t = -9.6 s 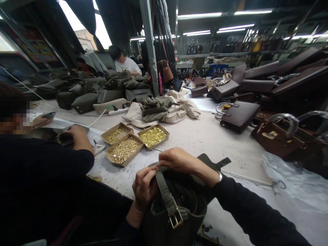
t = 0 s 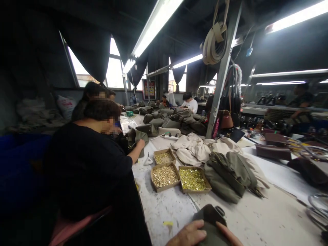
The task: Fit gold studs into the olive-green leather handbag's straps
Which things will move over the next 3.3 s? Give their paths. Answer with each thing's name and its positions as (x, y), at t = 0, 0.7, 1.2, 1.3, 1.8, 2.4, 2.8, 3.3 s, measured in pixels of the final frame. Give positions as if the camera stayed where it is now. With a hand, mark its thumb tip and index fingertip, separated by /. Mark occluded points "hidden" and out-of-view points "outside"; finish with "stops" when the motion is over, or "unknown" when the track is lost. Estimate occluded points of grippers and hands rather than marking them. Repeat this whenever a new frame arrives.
olive-green leather handbag: hidden (194, 239) outside outside outside (220, 235) outside outside
olive-green zippered fabric pouch: (223, 179) (223, 179) (223, 179) (223, 179) (223, 179) (217, 177) (244, 171) outside

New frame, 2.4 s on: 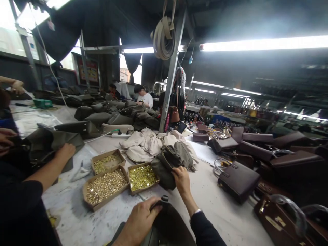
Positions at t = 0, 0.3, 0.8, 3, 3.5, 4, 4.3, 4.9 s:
olive-green leather handbag: (164, 229) outside outside outside outside outside outside outside
olive-green zippered fabric pouch: (165, 171) (184, 160) (215, 228) (224, 212) outside outside outside outside
left hand: (160, 207)/(164, 209) (161, 206)/(164, 207) (164, 204)/(164, 202) (164, 206)/(167, 206) (158, 206)/(159, 210) (161, 203)/(163, 206) (159, 204)/(161, 203) (160, 207)/(164, 199)
right hand: (174, 171)/(172, 171) (200, 162)/(198, 161) outside/(218, 245) (243, 188)/(238, 174) (179, 200)/(167, 182) unknown

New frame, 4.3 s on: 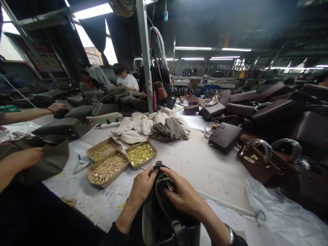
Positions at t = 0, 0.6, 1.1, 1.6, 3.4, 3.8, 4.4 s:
olive-green leather handbag: (163, 215) (157, 209) (158, 219) (158, 213) hidden (154, 183) (159, 218)
olive-green zippered fabric pouch: (177, 217) (167, 209) (168, 218) (168, 212) hidden hidden (169, 217)
small gold stud: hidden hidden hidden hidden (140, 150) (146, 158) (163, 180)
left hand: (155, 171)/(158, 169) (156, 172)/(159, 166) (157, 175)/(162, 172) (155, 180)/(158, 170) unknown
right hand: (168, 190)/(161, 170) (167, 183)/(160, 182) (164, 180)/(161, 180) (164, 181)/(161, 181) (141, 152)/(143, 152) (155, 156)/(156, 149) (167, 182)/(165, 184)

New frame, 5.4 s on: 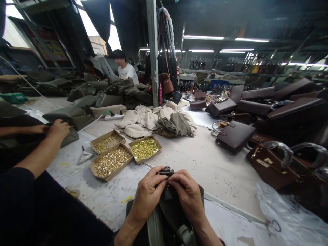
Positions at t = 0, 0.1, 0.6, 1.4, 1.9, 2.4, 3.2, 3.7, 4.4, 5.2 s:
olive-green leather handbag: (165, 219) (165, 218) (166, 215) (167, 214) (167, 214) (168, 215) (175, 214) (175, 215) (169, 212) (169, 208)
olive-green zippered fabric pouch: (175, 219) (175, 218) (176, 217) (175, 215) (174, 215) (177, 218) (183, 221) (183, 222) (177, 217) (176, 215)
left hand: (163, 180)/(171, 179) (163, 180)/(171, 178) (164, 179)/(170, 177) (164, 180)/(170, 178) (164, 183)/(172, 179) (158, 180)/(161, 168) (166, 175)/(174, 166) (167, 171)/(173, 164) (171, 167)/(172, 165) (171, 170)/(171, 166)
right hand: (172, 180)/(169, 184) (172, 181)/(169, 185) (172, 182)/(166, 179) (173, 183)/(169, 179) (174, 183)/(169, 181) (178, 181)/(174, 182) (184, 182)/(181, 182) (181, 180)/(179, 180) (177, 181)/(171, 178) (177, 181)/(170, 178)

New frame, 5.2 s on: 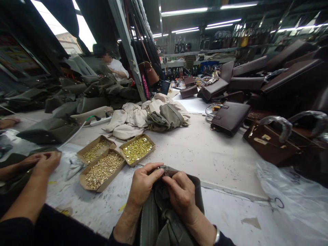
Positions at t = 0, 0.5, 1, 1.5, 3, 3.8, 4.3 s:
olive-green leather handbag: (164, 213) (165, 214) (165, 214) (165, 214) (166, 217) (170, 217) (172, 219)
olive-green zippered fabric pouch: (172, 219) (173, 218) (173, 220) (174, 219) (175, 218) (181, 220) (183, 219)
right hand: (171, 181)/(163, 179) (171, 178)/(165, 177) (171, 175)/(167, 178) (173, 176)/(167, 177) (171, 173)/(171, 175) (169, 168)/(167, 168) (164, 171)/(166, 166)

